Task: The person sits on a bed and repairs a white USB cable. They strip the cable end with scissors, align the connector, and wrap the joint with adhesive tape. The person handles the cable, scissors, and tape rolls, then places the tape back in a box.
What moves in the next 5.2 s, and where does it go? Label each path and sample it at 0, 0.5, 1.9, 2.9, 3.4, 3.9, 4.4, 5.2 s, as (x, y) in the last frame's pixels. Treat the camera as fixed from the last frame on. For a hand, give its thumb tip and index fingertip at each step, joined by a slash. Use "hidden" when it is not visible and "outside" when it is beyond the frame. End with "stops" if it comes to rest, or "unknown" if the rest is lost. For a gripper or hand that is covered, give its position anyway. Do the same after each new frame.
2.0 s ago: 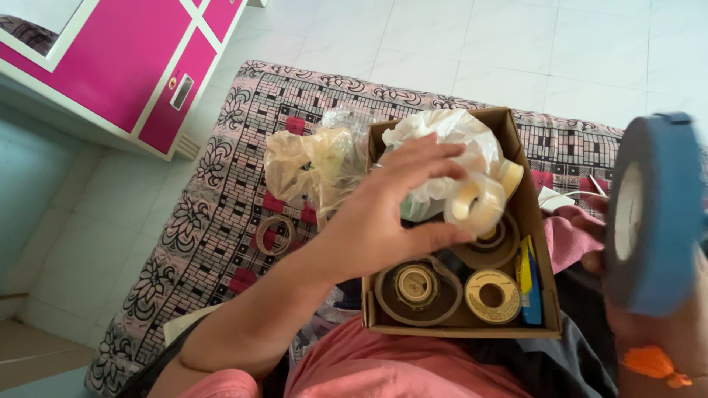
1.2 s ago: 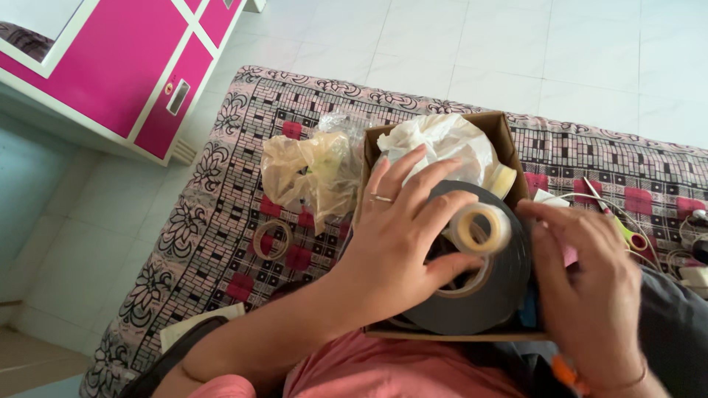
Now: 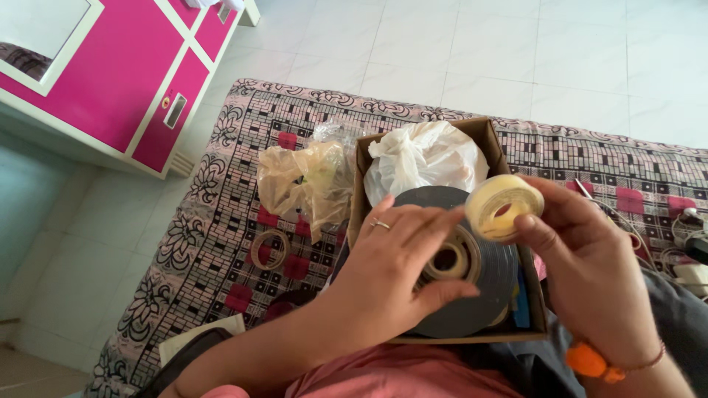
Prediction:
yellow tape roll: (503, 208) (477, 229) (461, 227) (482, 229) (506, 226) (546, 214) (561, 225) (577, 218)
clear plastic tape cover ring: (492, 205) (466, 223) (448, 221) (446, 216) (442, 215) (465, 254) (465, 250) (520, 232)
left hand: (469, 292)/(458, 213) (471, 272)/(459, 228) (458, 267)/(445, 231) (433, 247)/(433, 238) (439, 248)/(435, 237) (459, 290)/(449, 273) (452, 254)/(453, 249) (362, 209)/(348, 195)
right hand: (522, 217)/(522, 185) (498, 244)/(495, 201) (485, 256)/(475, 236) (503, 253)/(483, 234) (549, 239)/(512, 214) (592, 226)/(555, 201) (624, 228)/(569, 202) (603, 217)/(575, 211)

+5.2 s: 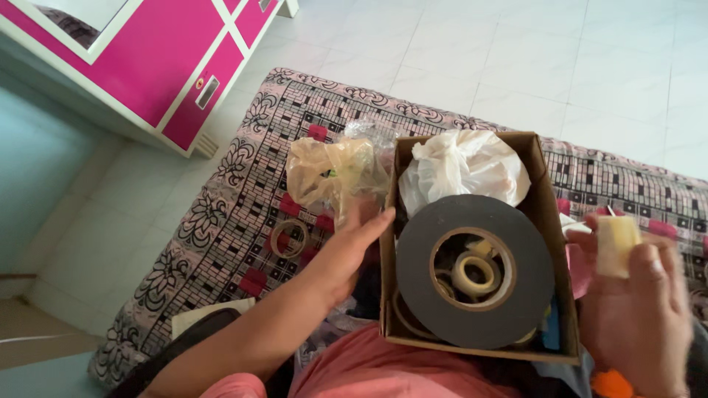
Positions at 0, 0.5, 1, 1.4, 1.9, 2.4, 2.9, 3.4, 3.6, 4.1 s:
large grey foam tape roll with blue edge: (473, 271) (468, 269) (411, 255) (302, 203) (197, 250) (219, 250) (206, 247) stops
small clear tape roll: (476, 274) (463, 271) (414, 255) (305, 203) (201, 252) (220, 251) (235, 244) (267, 228) stops
yellow tape roll: (617, 245) (607, 246) (549, 240) (460, 235) (427, 212) (433, 208) (626, 178) (588, 185) (578, 187) (578, 189)
clear plastic tape cover ring: (558, 252) (580, 246) (516, 240) hidden hidden hidden hidden (615, 182) (604, 185) (578, 193)
open cardboard box: (476, 245) (463, 248) (415, 219) (292, 171) (179, 232) (202, 229) stops
white USB cable: (609, 221) (609, 221) (609, 221) (609, 221) (609, 221) (609, 221) (609, 221) (609, 221) (631, 195) (621, 201)
left hand: (388, 211)/(373, 194) (386, 233)/(419, 242) (340, 227)/(371, 231) (242, 198)/(270, 193) (140, 242)/(163, 245) (171, 234)/(178, 232) (227, 136)/(222, 122) (506, 215)/(511, 185) (503, 209)/(502, 193) (480, 215)/(473, 204)
right hand: (646, 247)/(612, 238) (646, 256)/(606, 244) (588, 253)/(552, 248) (490, 226)/(467, 222) (439, 202)/(429, 205) (443, 195)/(429, 201) (645, 182)/(617, 173) (615, 183)/(612, 193) (571, 191)/(582, 193) (578, 195)/(583, 197)

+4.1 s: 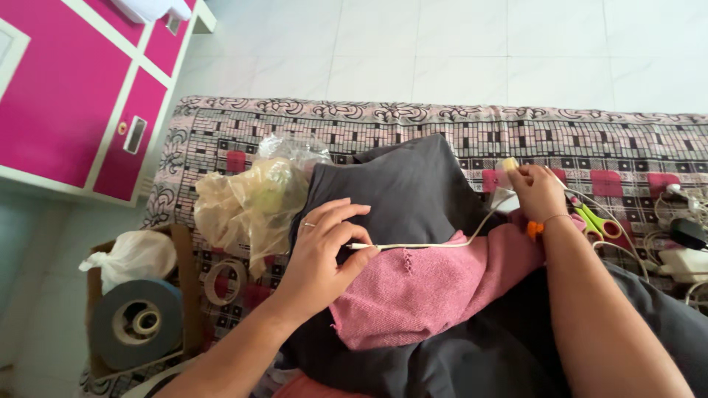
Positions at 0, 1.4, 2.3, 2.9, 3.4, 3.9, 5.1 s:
yellow tape roll: (510, 166) (449, 225) (455, 228) stops
white USB cable: (473, 237) (487, 220) stops
left hand: (371, 252)/(362, 241) (436, 226)/(442, 193) (446, 236)/(449, 204) (453, 251)/(456, 232) (458, 254)/(463, 237) (457, 249)/(455, 228) (455, 244)/(447, 219)
right hand: (511, 172)/(518, 172) (475, 242)/(461, 226) (488, 245)/(483, 224) (481, 244)/(491, 230) (483, 240)/(491, 232) (513, 230)/(507, 225) (500, 230)/(502, 209)

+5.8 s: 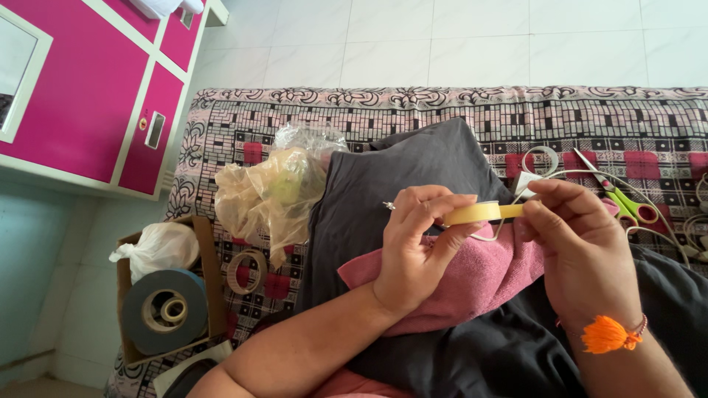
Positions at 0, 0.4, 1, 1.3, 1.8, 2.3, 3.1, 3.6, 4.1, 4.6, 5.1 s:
yellow tape roll: (472, 213) (472, 214) (473, 215) (473, 214) (479, 218) (480, 222) (471, 222) (481, 219) (478, 215) (487, 224) (489, 220)
left hand: (475, 226)/(468, 199) (472, 226)/(467, 198) (472, 225)/(471, 196) (473, 225)/(472, 196) (481, 230)/(483, 201) (482, 235)/(487, 205) (480, 233)/(481, 203) (478, 227)/(474, 194) (473, 230)/(460, 198) (480, 235)/(490, 211) (477, 233)/(481, 205)
right hand: (536, 208)/(536, 188) (547, 206)/(542, 188) (547, 207)/(542, 189) (550, 206)/(541, 190) (527, 215)/(525, 198) (513, 220)/(522, 204) (515, 227)/(510, 210) (523, 222)/(521, 192) (502, 231)/(511, 194) (502, 235)/(503, 202) (517, 226)/(524, 193)

